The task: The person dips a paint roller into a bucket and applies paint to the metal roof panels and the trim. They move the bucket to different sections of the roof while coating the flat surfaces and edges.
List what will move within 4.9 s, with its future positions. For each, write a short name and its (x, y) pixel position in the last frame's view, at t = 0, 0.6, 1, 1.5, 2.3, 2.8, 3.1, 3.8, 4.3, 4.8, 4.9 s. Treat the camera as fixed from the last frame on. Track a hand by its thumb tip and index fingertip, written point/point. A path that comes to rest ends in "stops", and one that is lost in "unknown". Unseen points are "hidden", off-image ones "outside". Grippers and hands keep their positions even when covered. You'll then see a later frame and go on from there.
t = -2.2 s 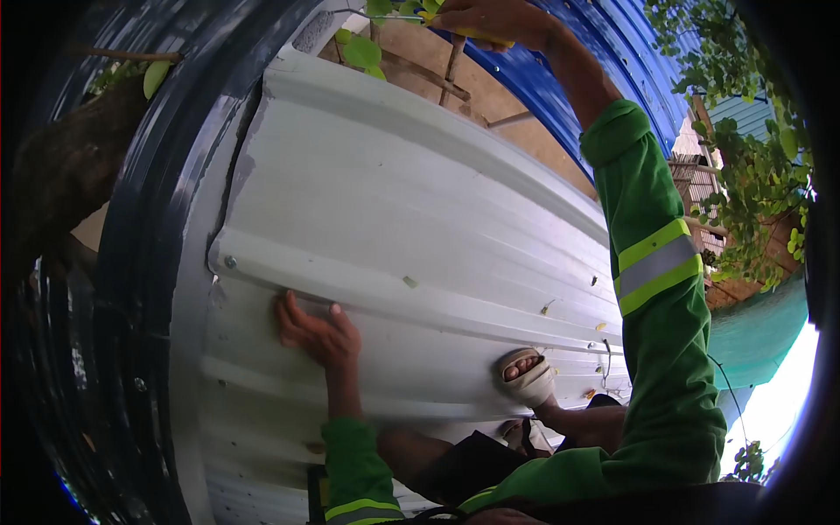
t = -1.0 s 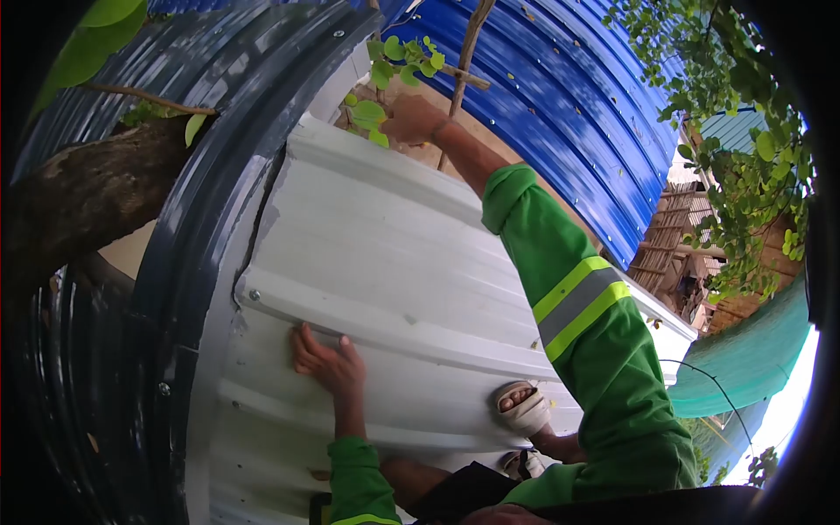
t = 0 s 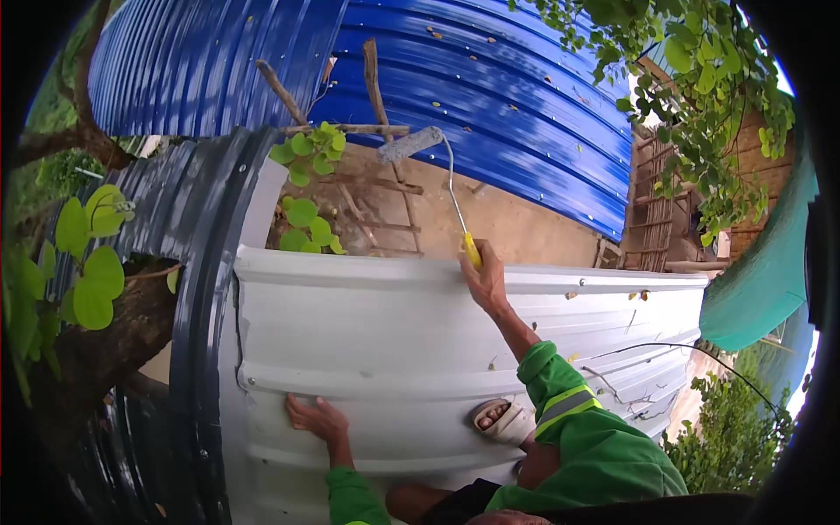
yellow-handled paint roller: (451, 190) (497, 193) (496, 195) (478, 213) (360, 412) outside outside outside (260, 476) (249, 521) (242, 502)
left hand: (320, 397)/(289, 395) (320, 396)/(289, 396) (333, 429)/(302, 423) (371, 471)/(328, 462) (412, 486)/(379, 485) (416, 486)/(388, 480) (437, 489)/(412, 485) (452, 515)/outside outside outside outside
right hand: (461, 253)/(466, 245) (474, 254)/(480, 252) (472, 250)/(476, 251) (466, 259)/(471, 258) (418, 433)/(418, 422) outside outside outside (267, 482)/(253, 473) (264, 523)/(254, 517) (255, 509)/(246, 502)

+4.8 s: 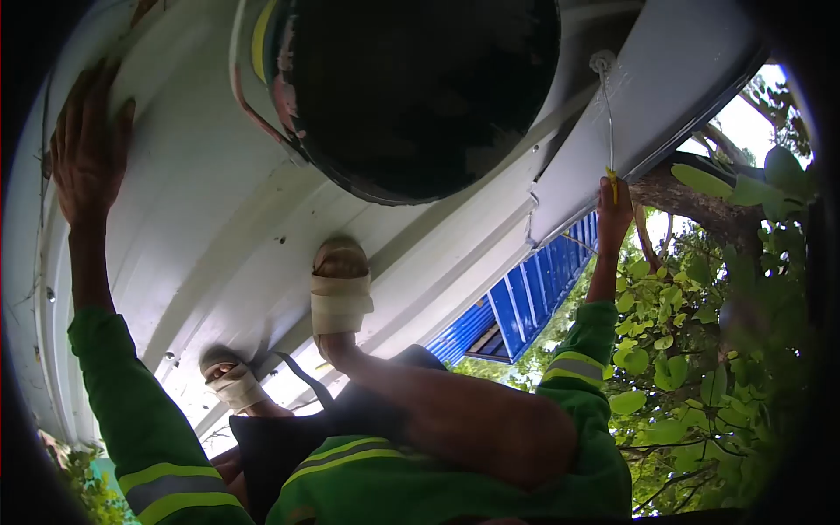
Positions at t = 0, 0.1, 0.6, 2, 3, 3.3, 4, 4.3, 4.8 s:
yellow-handled paint roller: (610, 129) (596, 150) (580, 175) hidden (656, 17) (608, 118) (566, 226) (582, 230) (593, 219)
left hand: (117, 101)/(109, 60) (112, 104)/(109, 63) (108, 105)/(105, 68) (108, 101)/(94, 72) (108, 103)/(94, 77) (111, 102)/(97, 79) stops
right hand: (600, 186)/(603, 184) (593, 203)/(595, 202) (581, 221)/(581, 226) (684, 15)/(672, 21) (650, 78)/(635, 85) (601, 159)/(592, 167) (567, 223)/(566, 229) (578, 226)/(582, 229) (594, 221)/(601, 218)

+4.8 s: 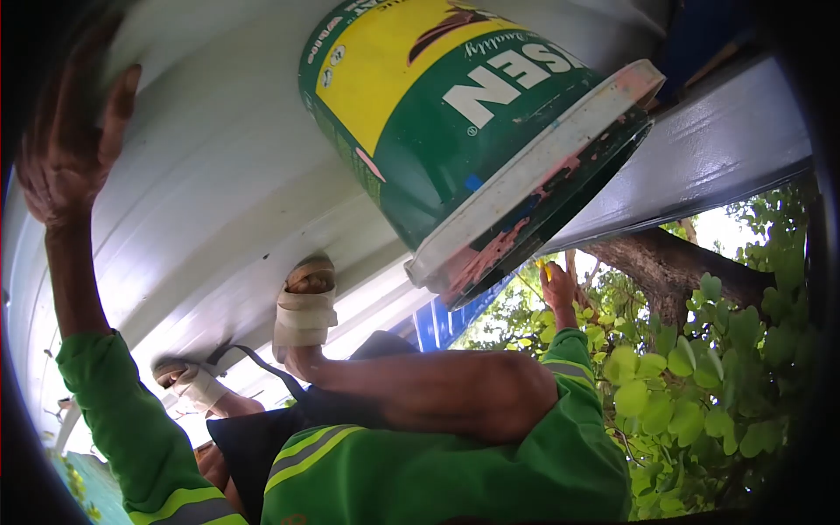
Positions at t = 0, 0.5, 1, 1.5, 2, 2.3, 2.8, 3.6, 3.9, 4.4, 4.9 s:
yellow-handled paint roller: (542, 266) (555, 231) (653, 166) (628, 229) (649, 218) (673, 185) (596, 208) (566, 190) (556, 185) (734, 131) (754, 153)
right hand: (543, 269)/(549, 267) (563, 266)/(568, 265) (639, 227)/(635, 225) (596, 251)/(579, 255) (600, 260)/(599, 253) (628, 225)/(639, 226) (557, 235)/(569, 236) (533, 226)/(540, 221) (520, 219)/(527, 212) (694, 168)/(700, 161) (720, 182)/(723, 173)

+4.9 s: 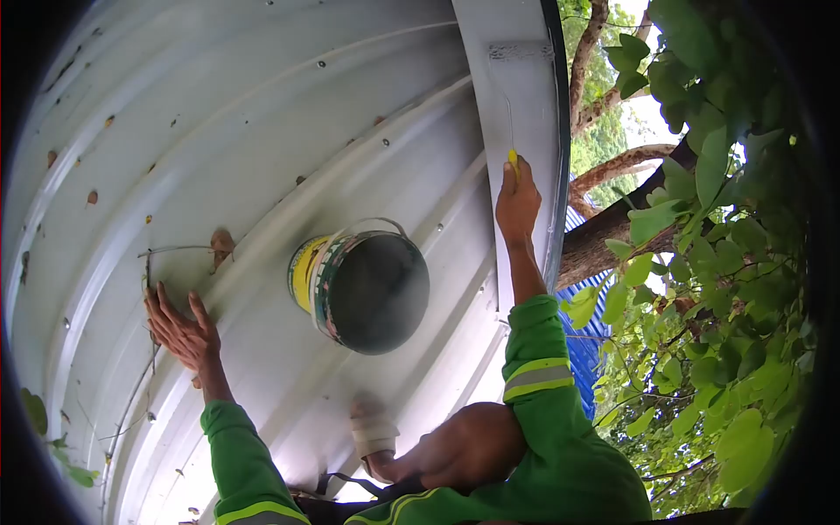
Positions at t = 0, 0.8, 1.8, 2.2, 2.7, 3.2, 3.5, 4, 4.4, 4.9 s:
yellow-handled paint roller: (508, 105) (510, 97) (454, 0) (463, 84) (449, 5) outside (498, 29) outside outside outside
right hand: (509, 157)/(513, 146) (508, 150)/(509, 141) (451, 22)/(458, 26) (463, 136)/(467, 131) (457, 57)/(463, 59) outside (502, 75)/(501, 81) outside outside/(446, 8) outside

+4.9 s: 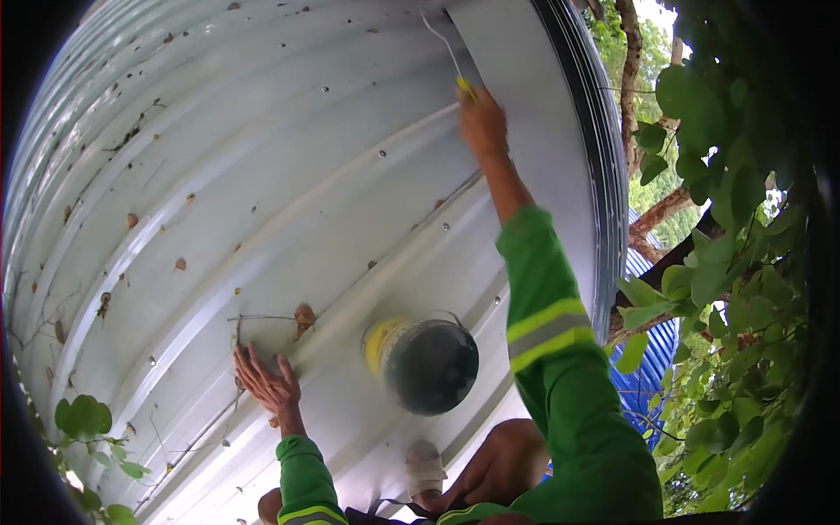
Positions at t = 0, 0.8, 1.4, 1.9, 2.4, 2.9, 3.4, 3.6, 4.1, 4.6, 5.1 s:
yellow-handled paint roller: (446, 45) (543, 309) (500, 387) (513, 403) (531, 372) (444, 408) (336, 345) (324, 298) (330, 224) (341, 216) (409, 200)
green and yellow paint bucket: (423, 364) (423, 364) (423, 364) (430, 361) (418, 410) outside outside (163, 509) (84, 414) (72, 167) (147, 46)
left hand: (277, 357)/(248, 344) (280, 358)/(248, 345) (380, 358)/(376, 340) (397, 343)/(388, 335) (446, 438)/(438, 423) outside outside outside/(132, 515) unknown
right hand: (454, 83)/(462, 89) (541, 355)/(542, 354) (512, 431)/(512, 431) (509, 439)/(511, 441) (508, 416)/(508, 416) (472, 458)/(483, 452) (386, 414)/(399, 402) (362, 370)/(369, 364) (335, 282)/(345, 280) (332, 271)/(338, 274) (405, 250)/(413, 252)

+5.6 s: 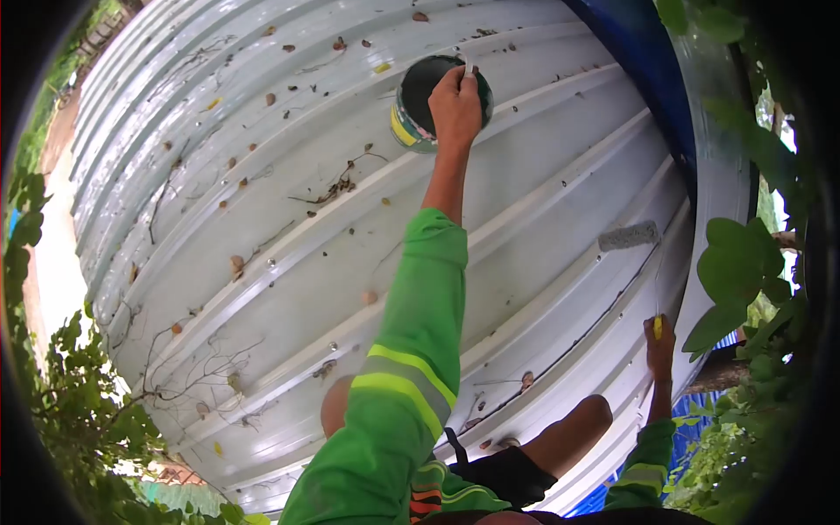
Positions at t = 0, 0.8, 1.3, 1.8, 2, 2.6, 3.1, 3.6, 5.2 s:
yellow-handled paint roller: (656, 276) (616, 219) (558, 143) (566, 149) (560, 146) (534, 66) (490, 24) (521, 32) (542, 37)
green and yellow paint bucket: (441, 104) (410, 106) stops
left hand: (470, 72)/(470, 67) (325, 187)/(309, 177) (327, 228)/(313, 205) (315, 215)/(311, 203) (281, 147)/(280, 146) outside/(469, 10) (547, 82)/(551, 97) (555, 98)/(555, 108) (568, 110)/(563, 117)
right hand: (649, 323)/(653, 323) (600, 269)/(602, 273) (534, 178)/(531, 181) (532, 178)/(528, 184) (531, 177)/(527, 184) (548, 114)/(555, 117) (565, 84)/(565, 86) (750, 253)/(723, 191) (785, 198)/(789, 205)

